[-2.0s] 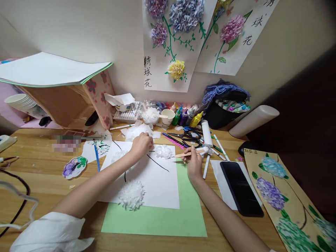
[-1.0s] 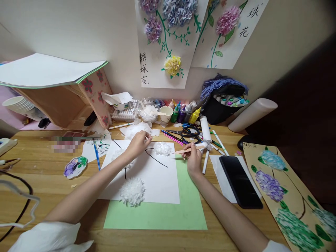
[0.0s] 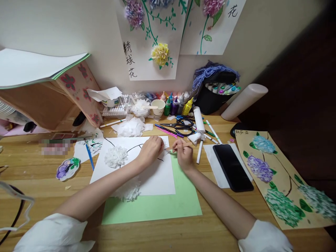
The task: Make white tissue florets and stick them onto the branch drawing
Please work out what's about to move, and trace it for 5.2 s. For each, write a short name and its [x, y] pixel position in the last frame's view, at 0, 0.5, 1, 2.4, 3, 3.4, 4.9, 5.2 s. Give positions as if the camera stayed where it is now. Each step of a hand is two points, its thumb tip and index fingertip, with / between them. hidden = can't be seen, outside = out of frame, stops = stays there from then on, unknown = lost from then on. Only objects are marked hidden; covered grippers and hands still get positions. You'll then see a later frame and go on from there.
wooden craft stick: [177, 149] [176, 148] [174, 146] [175, 146] [175, 146] [174, 146] [184, 143] [184, 144]
left hand: [161, 145]/[161, 147] [158, 146]/[158, 146] [150, 155]/[150, 157] [150, 155]/[150, 157] [150, 155]/[150, 157] [150, 155]/[150, 157] [130, 124]/[131, 125] [135, 120]/[137, 120]
right hand: [179, 141]/[174, 148] [176, 141]/[171, 147] [175, 139]/[170, 147] [175, 140]/[171, 147] [176, 139]/[171, 147] [173, 139]/[169, 146] [185, 137]/[178, 145] [187, 137]/[179, 144]

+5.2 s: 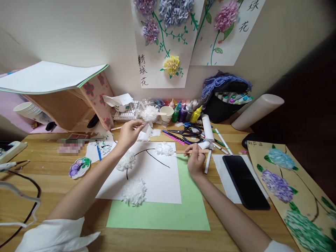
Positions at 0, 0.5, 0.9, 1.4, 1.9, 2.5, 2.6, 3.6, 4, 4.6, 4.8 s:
wooden craft stick: [192, 151] [190, 144] [184, 147] [187, 146] [189, 146] [186, 145] [185, 146] [189, 145] [190, 145] stops
small white tissue piece: [145, 127] [170, 149] [170, 148] [171, 150] [172, 150] [171, 149] [171, 150] [174, 150] stops
left hand: [145, 125]/[146, 125] [170, 149]/[167, 146] [169, 150]/[166, 146] [169, 150]/[169, 150] [168, 150]/[169, 150] [167, 150]/[168, 151] [168, 150]/[169, 152] [173, 151]/[175, 153] stops
right hand: [195, 145]/[187, 151] [189, 145]/[182, 141] [172, 151]/[174, 148] [176, 151]/[179, 151] [176, 154]/[181, 151] [175, 152]/[178, 154] [175, 153]/[177, 155] [176, 150]/[183, 151] stops

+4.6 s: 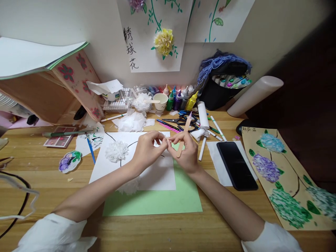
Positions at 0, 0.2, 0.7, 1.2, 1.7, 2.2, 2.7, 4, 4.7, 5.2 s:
wooden craft stick: [184, 135] [185, 135] [186, 135] [186, 136] [188, 134] [188, 134] [188, 135] [187, 134] [190, 132] [191, 131]
small white tissue piece: [167, 139] [168, 139] [168, 138] [168, 138] [169, 135] [169, 137] [169, 136] [168, 134] [172, 132] [153, 129]
left hand: [165, 141]/[165, 143] [166, 140]/[167, 143] [166, 140]/[165, 143] [166, 138]/[167, 141] [167, 137]/[167, 139] [168, 138]/[167, 140] [169, 137]/[168, 139] [166, 140]/[167, 141] [171, 132]/[169, 142] [153, 126]/[151, 133]
right hand: [169, 141]/[175, 144] [170, 141]/[177, 143] [169, 141]/[177, 142] [170, 141]/[178, 142] [172, 137]/[181, 138] [170, 139]/[179, 140] [171, 138]/[181, 139] [171, 136]/[180, 136] [173, 135]/[182, 136] [176, 129]/[185, 132]

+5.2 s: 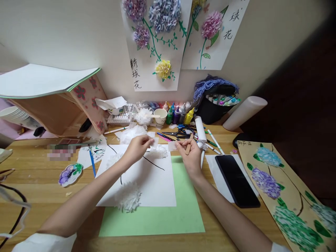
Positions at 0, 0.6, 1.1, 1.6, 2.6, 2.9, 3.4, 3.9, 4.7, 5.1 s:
wooden craft stick: [190, 144] [182, 156] [182, 167] [178, 164] [178, 161] [177, 160] [177, 151] [184, 157] stops
small white tissue piece: [154, 142] [167, 163] [166, 157] [164, 156] [162, 155] [162, 155] [163, 153] hidden hidden hidden
small white tissue piece: hidden hidden hidden hidden hidden hidden hidden [140, 137] [148, 147] [163, 156]
left hand: [154, 138]/[152, 145] [165, 162]/[163, 165] [162, 158]/[160, 161] [161, 162]/[158, 161] [160, 165]/[154, 167] [159, 165]/[154, 167] [159, 166]/[155, 167] [141, 139]/[138, 139] [146, 144]/[146, 145] [159, 159]/[159, 160]
right hand: [176, 142]/[184, 145] [171, 158]/[177, 160] [185, 161]/[177, 171] [176, 159]/[172, 167] [178, 153]/[173, 164] [176, 152]/[172, 162] [177, 142]/[174, 154] [188, 148]/[183, 159] [191, 148]/[184, 159] [192, 150]/[184, 162]

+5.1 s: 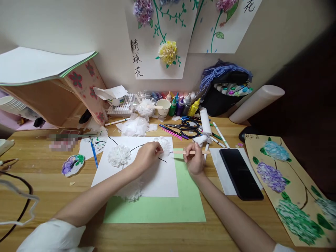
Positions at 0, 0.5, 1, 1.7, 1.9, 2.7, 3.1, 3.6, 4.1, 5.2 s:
wooden craft stick: [188, 152] [182, 154] [178, 153] [177, 158] [179, 157] [189, 154] [188, 153] [188, 152] [188, 151] [176, 158]
small white tissue piece: [165, 148] [166, 150] [165, 154] [165, 156] [165, 155] [166, 148] hidden hidden hidden hidden
small white tissue piece: hidden hidden hidden hidden hidden hidden hidden [138, 130] [137, 127] [164, 149]
left hand: [161, 152]/[161, 152] [161, 148]/[161, 149] [162, 158]/[159, 158] [162, 157]/[160, 159] [162, 157]/[159, 159] [157, 153]/[156, 155] [140, 133]/[140, 131] [139, 132]/[138, 132] [136, 128]/[135, 130] [161, 148]/[161, 150]
right hand: [197, 143]/[187, 155] [181, 147]/[175, 157] [174, 148]/[173, 158] [175, 152]/[173, 162] unknown

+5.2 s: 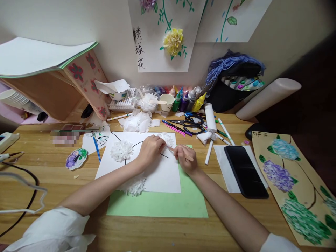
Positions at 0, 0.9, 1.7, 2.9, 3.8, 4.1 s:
wooden craft stick: [180, 154] [180, 154] [179, 154] [180, 151] [188, 151] [189, 150]
left hand: [164, 144]/[164, 146] [161, 156]/[159, 153] [162, 156]/[159, 154] [162, 156]/[159, 154] [142, 129]/[138, 124] [136, 127]/[139, 127]
right hand: [179, 148]/[176, 157] [178, 148]/[175, 158] [177, 148]/[175, 158] [179, 144]/[176, 155] [192, 143]/[182, 153] [192, 143]/[183, 153]

